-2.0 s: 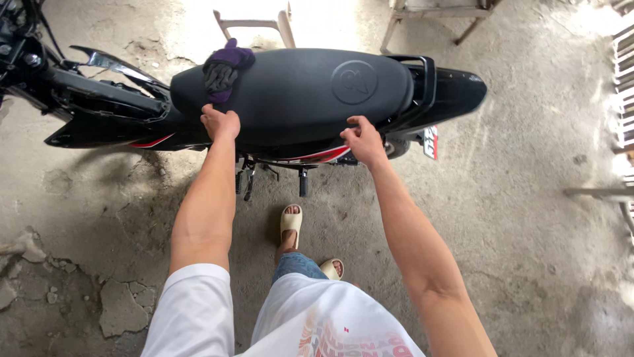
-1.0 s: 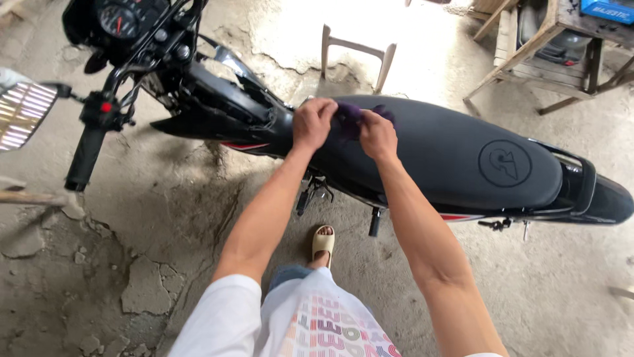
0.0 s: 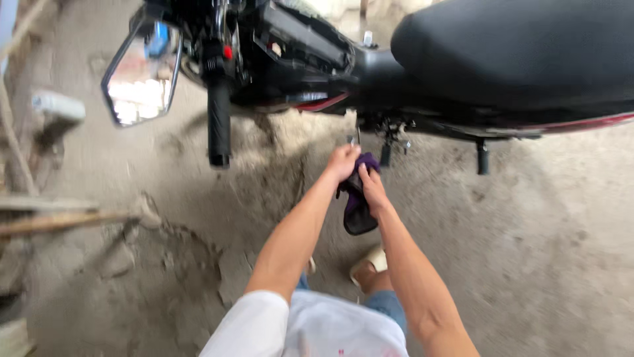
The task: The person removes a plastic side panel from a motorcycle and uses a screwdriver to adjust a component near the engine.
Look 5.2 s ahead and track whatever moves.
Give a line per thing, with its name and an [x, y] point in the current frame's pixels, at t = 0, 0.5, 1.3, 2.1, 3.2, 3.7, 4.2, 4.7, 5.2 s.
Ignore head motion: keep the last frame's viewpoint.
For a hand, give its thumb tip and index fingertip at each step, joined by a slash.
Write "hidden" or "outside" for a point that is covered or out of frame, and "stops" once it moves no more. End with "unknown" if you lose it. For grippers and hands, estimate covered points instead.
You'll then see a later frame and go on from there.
purple and gray cloth: [358, 198] [340, 151] [341, 148] [346, 144] [341, 147] [336, 142] [350, 165] [333, 157] [332, 163]
black and yellow screwdriver: [358, 145] [347, 120] [347, 118] [349, 119] [347, 113] [347, 114] [348, 129] stops
left hand: [358, 140]/[358, 144] [343, 120]/[345, 113] [343, 121]/[347, 114] [323, 122]/[332, 123] [314, 101]/[308, 87] [344, 114]/[346, 111] [351, 111]/[354, 114] [349, 116]/[350, 119] [345, 126]/[353, 119]
right hand: [362, 158]/[355, 155] [351, 125]/[344, 128] [351, 128]/[344, 124] [357, 128]/[349, 128] [345, 122]/[346, 130] [340, 130]/[345, 129] [370, 148]/[362, 144] [337, 138]/[347, 139] [349, 143]/[339, 142]

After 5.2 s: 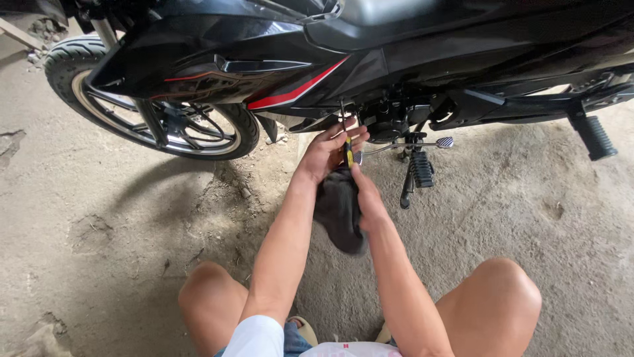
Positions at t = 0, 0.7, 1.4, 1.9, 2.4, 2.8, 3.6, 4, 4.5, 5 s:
purple and gray cloth: [338, 208] [336, 209] [328, 205] [342, 200] [330, 190] [363, 171] [339, 192] [342, 185] [338, 196] [336, 196]
left hand: [348, 133]/[356, 123] [355, 147]/[355, 136] [351, 142]/[353, 136] [352, 142]/[350, 133] [352, 139]/[353, 132] [346, 138]/[348, 129] [348, 142]/[348, 130] [349, 139]/[350, 131] [353, 141]/[348, 128] [345, 136]/[348, 124]
right hand: [360, 166]/[342, 172] [349, 167]/[353, 161] [347, 162]/[347, 160] [347, 161]/[363, 156] [337, 165]/[357, 156] [350, 162]/[359, 159] [362, 161]/[357, 156] [348, 161]/[357, 153] [352, 160]/[356, 154] [349, 162]/[352, 157]

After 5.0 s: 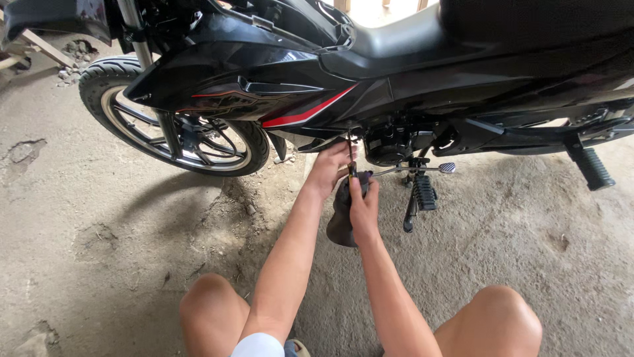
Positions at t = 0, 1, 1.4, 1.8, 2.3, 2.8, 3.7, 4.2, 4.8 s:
purple and gray cloth: [342, 213] [360, 226] [358, 225] [356, 226] [355, 238] [352, 239] [353, 240] [345, 241] [323, 223]
black and yellow screwdriver: [352, 169] [369, 181] [369, 180] [361, 185] [364, 200] [358, 203] [359, 203] [350, 198] [329, 182]
left hand: [353, 156]/[356, 146] [353, 123]/[356, 130] [354, 122]/[358, 129] [349, 121]/[358, 130] [349, 122]/[355, 125] [347, 125]/[356, 128] [355, 123]/[361, 128] [342, 136]/[349, 140] [328, 175]/[331, 177]
right hand: [355, 181]/[359, 177] [376, 196]/[375, 196] [376, 192]/[377, 190] [370, 195]/[378, 193] [362, 203]/[364, 200] [359, 204]/[357, 203] [362, 205]/[359, 203] [361, 208]/[363, 205] [334, 193]/[332, 190]

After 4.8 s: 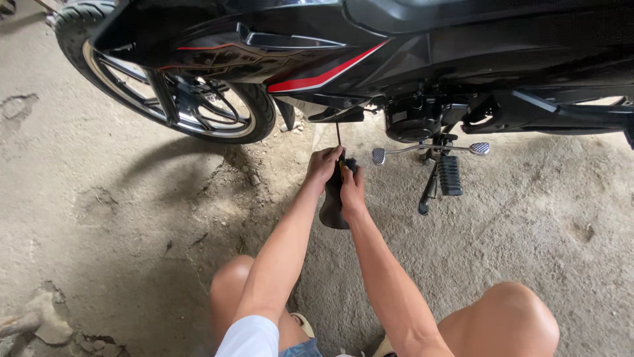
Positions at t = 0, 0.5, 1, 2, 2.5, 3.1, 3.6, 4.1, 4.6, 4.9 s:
purple and gray cloth: [333, 200] [331, 199] [334, 197] [327, 181] [324, 191] [332, 183] [328, 189] [333, 193] [321, 198] [336, 189]
black and yellow screwdriver: [342, 156] [342, 154] [344, 154] [341, 143] [335, 145] [340, 146] [337, 154] [340, 153] [335, 155] [340, 153]
left hand: [341, 147]/[345, 150] [340, 144]/[344, 147] [343, 145]/[347, 147] [327, 136]/[324, 138] [342, 143]/[338, 145] [347, 145]/[335, 160] [346, 150]/[338, 159] [346, 150]/[343, 160] [346, 147]/[343, 158] [349, 153]/[345, 160]
right hand: [347, 168]/[345, 165] [347, 166]/[346, 162] [350, 168]/[349, 163] [343, 146]/[334, 148] [332, 158]/[330, 154] [345, 157]/[334, 157] [342, 164]/[328, 165] [348, 166]/[334, 169] [338, 174]/[334, 173] [337, 177]/[339, 173]

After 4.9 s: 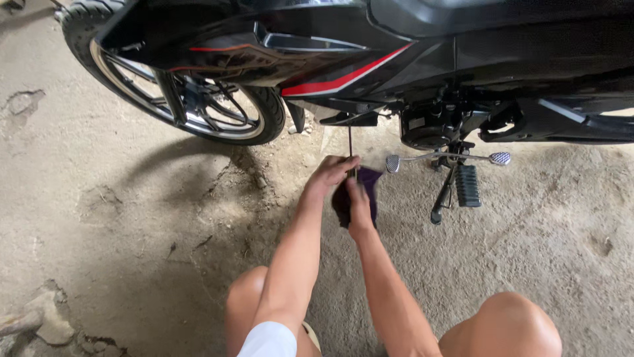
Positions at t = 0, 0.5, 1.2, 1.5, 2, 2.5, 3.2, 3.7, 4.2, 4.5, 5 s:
purple and gray cloth: [347, 198] [342, 207] [339, 200] [335, 205] [338, 204] [344, 207] [343, 201] [348, 207] [360, 228] [362, 233] [358, 235]
black and yellow screwdriver: [352, 161] [351, 162] [349, 161] [351, 159] [350, 162] [351, 163] [351, 163] [357, 170] [368, 180] [369, 184] [365, 187]
left hand: [360, 161]/[355, 168] [356, 160]/[349, 166] [357, 161]/[348, 168] [357, 160]/[350, 171] [359, 157]/[357, 165] [355, 154]/[355, 165] [358, 152]/[354, 160] [357, 132]/[349, 140] [353, 123]/[356, 128] [345, 123]/[349, 127] [345, 124]/[355, 130]
right hand: [348, 186]/[350, 182] [357, 183]/[352, 180] [348, 180]/[350, 179] [344, 182]/[351, 180] [350, 182]/[346, 179] [362, 179]/[350, 176] [348, 183]/[348, 182] [358, 188]/[356, 191] [371, 200]/[373, 197] [372, 201]/[373, 199] [367, 204]/[364, 207]

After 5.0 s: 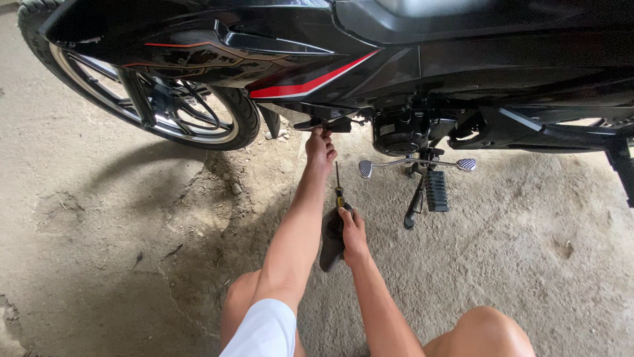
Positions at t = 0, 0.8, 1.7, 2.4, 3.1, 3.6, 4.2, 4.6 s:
purple and gray cloth: [332, 241] [335, 202] [366, 184] [354, 179] [366, 200] outside hidden hidden
black and yellow screwdriver: [339, 192] [365, 171] [408, 145] [390, 142] [398, 165] outside hidden hidden
black side panel with red stripe: [246, 52] [246, 52] [242, 50] [250, 77] [248, 63] [248, 63] [248, 63] hidden
left hand: [320, 129]/[330, 135] [234, 102]/[245, 119] [201, 104]/[214, 123] [212, 115]/[229, 130] [262, 155]/[278, 174] outside unknown
right hand: [341, 209]/[338, 212] [338, 185]/[338, 182] [381, 146]/[376, 147] [366, 144]/[362, 146] [374, 169]/[382, 174] outside unknown

